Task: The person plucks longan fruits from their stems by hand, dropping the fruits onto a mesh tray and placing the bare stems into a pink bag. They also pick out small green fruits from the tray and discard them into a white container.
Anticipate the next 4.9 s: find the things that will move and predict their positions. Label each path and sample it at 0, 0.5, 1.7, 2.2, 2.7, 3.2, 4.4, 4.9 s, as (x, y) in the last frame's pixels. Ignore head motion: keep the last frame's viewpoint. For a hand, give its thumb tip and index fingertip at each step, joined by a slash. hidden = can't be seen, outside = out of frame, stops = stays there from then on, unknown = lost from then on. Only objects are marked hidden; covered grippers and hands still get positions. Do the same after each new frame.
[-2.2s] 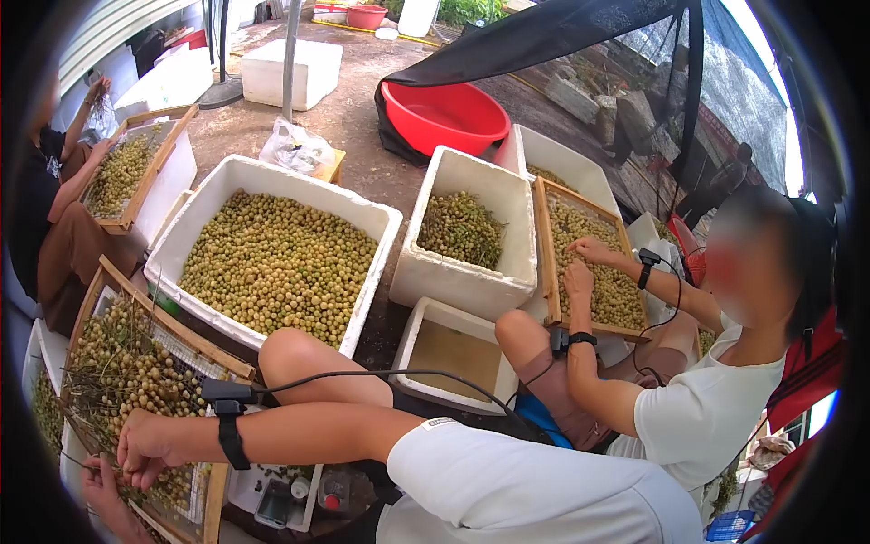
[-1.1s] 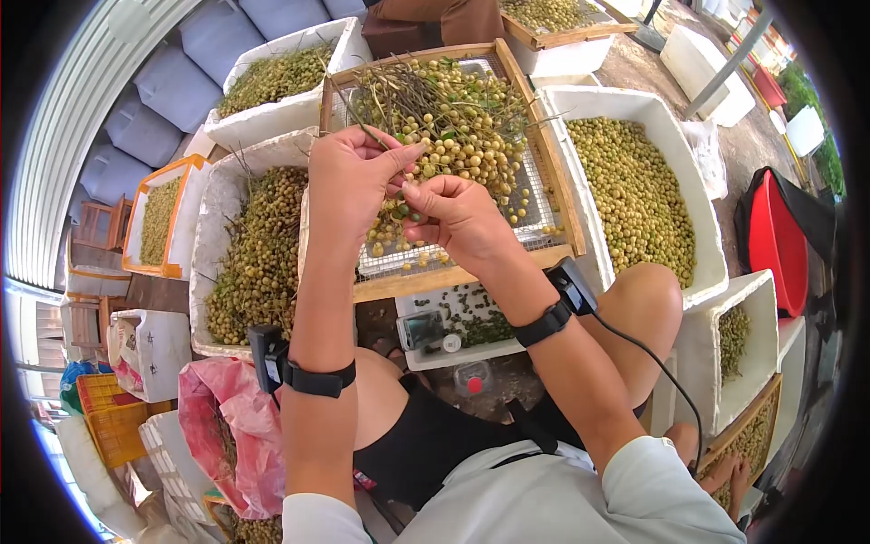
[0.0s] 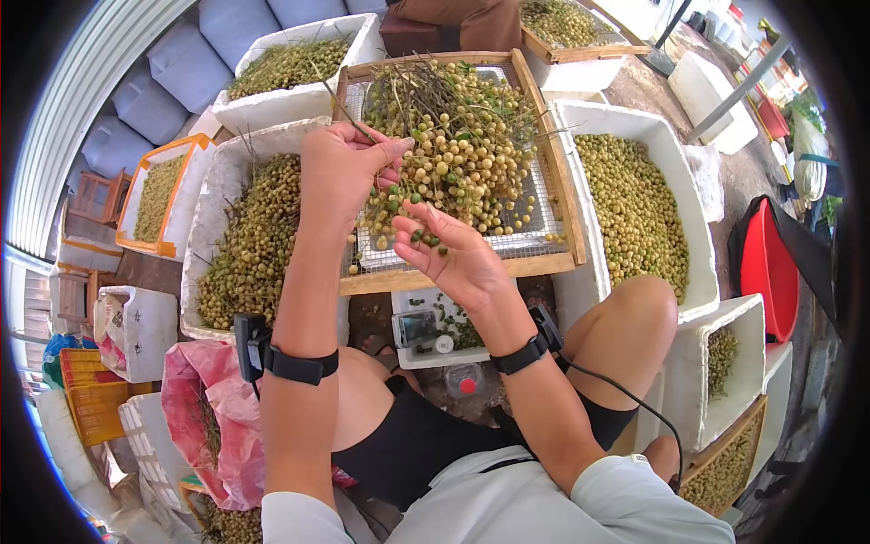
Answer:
longan sprig: (390, 170) (415, 181) (413, 185) (416, 182) (415, 181) (413, 180) (429, 183) (411, 176)
handful of small green fruits: (427, 238) hidden hidden (446, 234) (458, 236) (464, 237) (456, 244) (464, 295)
left hand: (408, 140)/(395, 144) (427, 151)/(411, 155) (431, 146)/(417, 151) (437, 150)/(424, 155) (435, 152)/(420, 157) (433, 159)/(418, 161) (453, 178)/(436, 177) (433, 157)/(419, 162)
right hand: (438, 204)/(411, 210) (433, 195)/(415, 204) (434, 192)/(426, 206) (437, 203)/(431, 203) (448, 214)/(440, 212) (457, 207)/(436, 202) (443, 213)/(434, 213) (455, 282)/(445, 272)

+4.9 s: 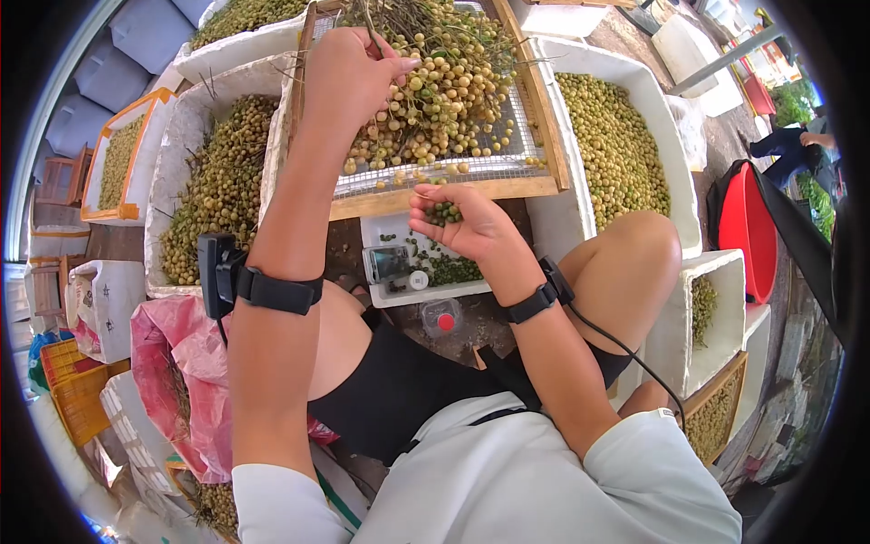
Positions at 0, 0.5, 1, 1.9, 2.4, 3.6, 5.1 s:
longan sprig: (385, 79) (146, 218) hidden hidden hidden hidden hidden
bunch of longan branches: hidden hidden hidden hidden (389, 79) (364, 76) (391, 79)
left hand: (410, 59)/(394, 65) (133, 203)/(130, 179) (191, 382)/(191, 382) (351, 79)/(328, 61) (401, 55)/(395, 34) (344, 28)/(347, 36) (392, 13)/(385, 24)
right hand: (432, 198)/(421, 189) (439, 259)/(434, 252) (416, 249)/(418, 241) (382, 24)/outside (395, 28)/outside (424, 33)/(433, 40) (452, 24)/(449, 22)

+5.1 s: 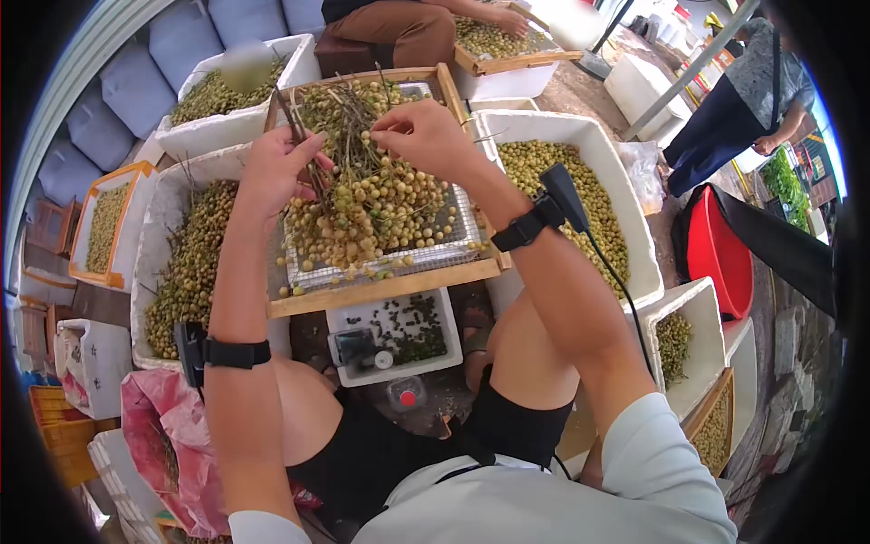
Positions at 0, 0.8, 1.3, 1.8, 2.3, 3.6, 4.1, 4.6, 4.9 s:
bunch of longan branches: (326, 197) (313, 196) (309, 210) (258, 197) (314, 186) (303, 221) (295, 224) (300, 222) (283, 221)
handful of small green fruits: hidden hidden hidden hidden hidden hidden (357, 263) (338, 244) (364, 245)
left hand: (322, 135)/(319, 143) (314, 133)/(304, 111) (309, 158)/(311, 171) (237, 134)/(251, 145) (298, 113)/(308, 122) (301, 148)/(307, 164) (295, 156)/(298, 170) (298, 150)/(303, 163) (283, 148)/(288, 159)
right hand: (379, 135)/(379, 130) (339, 173)/(346, 174) (347, 186)/(349, 181) (355, 157)/(360, 152) (314, 185)/(325, 186) (323, 221)/(319, 232) (349, 231)/(346, 241) (319, 213)/(319, 226) (367, 211)/(343, 211)

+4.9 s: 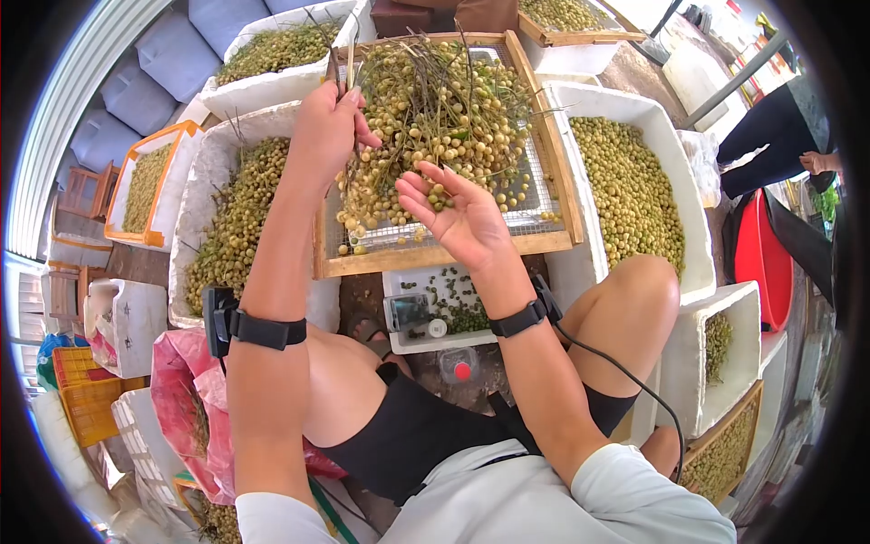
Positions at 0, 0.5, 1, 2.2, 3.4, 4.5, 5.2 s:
bunch of longan branches: (356, 170) (396, 178) (409, 181) (404, 182) (416, 172) (370, 171) (416, 147)
handful of small green fruits: (443, 203) (449, 186) (449, 189) (461, 198) hidden hidden hidden
left hand: (362, 93)/(365, 104) (445, 172)/(440, 161) (449, 179)/(446, 167) (442, 141)/(439, 144) (437, 163)/(428, 167) (363, 59)/(356, 88) (421, 74)/(425, 92)
right hand: (450, 166)/(422, 165) (499, 144)/(433, 146) (500, 154)/(433, 151) (473, 166)/(454, 160) (445, 171)/(439, 162) (598, 150)/(595, 136) (434, 132)/(440, 137)

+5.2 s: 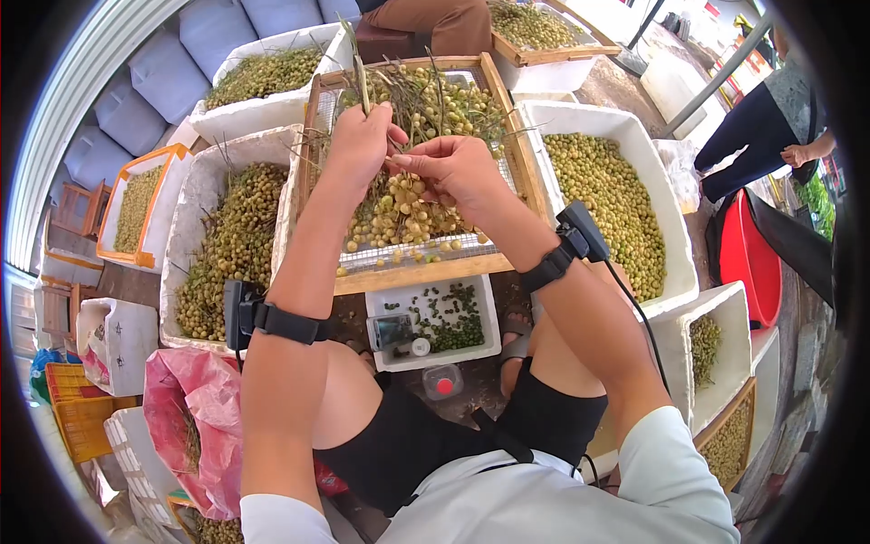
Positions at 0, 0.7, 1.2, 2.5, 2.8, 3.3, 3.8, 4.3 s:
bunch of longan branches: (387, 174) (362, 155) (365, 148) (336, 140) (328, 138) (373, 163) (394, 165) (386, 163)
handful of ripe longans: hidden (424, 203) (430, 183) (425, 191) (422, 190) (436, 172) (440, 161) (439, 153)
left hand: (390, 105)/(395, 122) (352, 96)/(349, 114) (351, 87)/(349, 105) (304, 87)/(305, 100) (293, 86)/(291, 100) (402, 134)/(397, 148) (420, 127)/(422, 134) (404, 116)/(397, 123)
right hand: (403, 159)/(409, 163) (399, 151)/(395, 180) (423, 144)/(419, 153) (433, 174)/(416, 169) (435, 156)/(407, 168) (444, 125)/(429, 174) (444, 112)/(435, 158) (461, 126)/(428, 126)

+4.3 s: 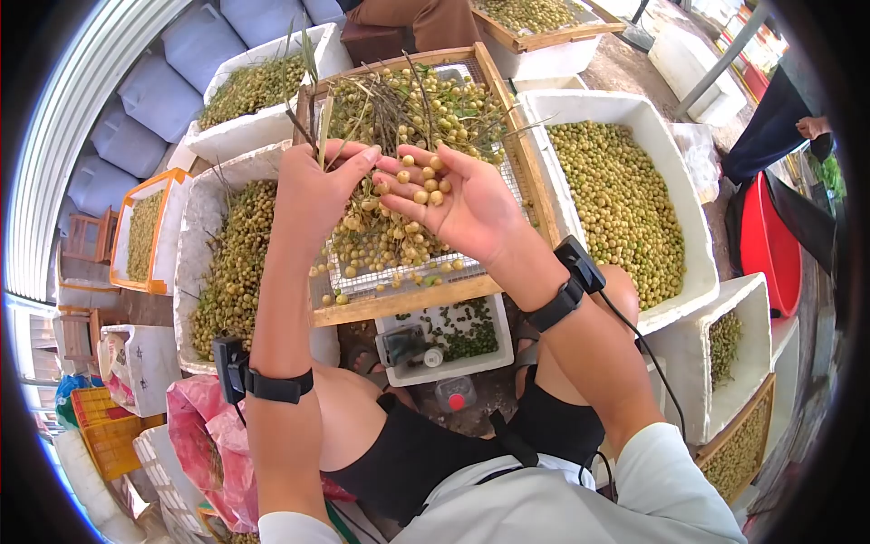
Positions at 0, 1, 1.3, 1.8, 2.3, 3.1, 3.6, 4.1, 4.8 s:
bunch of longan branches: (360, 204) (392, 192) (377, 197) (383, 207) (395, 218) (383, 216) (381, 201) (412, 210) (392, 188)
handful of ripe longans: (423, 181) (431, 179) (438, 174) (434, 174) (435, 187) (446, 184) (466, 169) (452, 182) (463, 165)
left hand: (373, 149)/(369, 155) (405, 136)/(398, 145) (389, 160)/(379, 167) (399, 172)/(395, 171) (415, 186)/(412, 179) (401, 183)/(393, 183) (401, 163)/(391, 168) (435, 175)/(432, 174) (398, 118)/(391, 127)
right hand: (445, 146)/(407, 151) (433, 147)/(417, 151) (432, 154)/(417, 144) (439, 147)/(415, 146) (433, 165)/(421, 158) (440, 152)/(430, 154) (473, 137)/(450, 141) (457, 149)/(437, 154) (462, 140)/(448, 140)

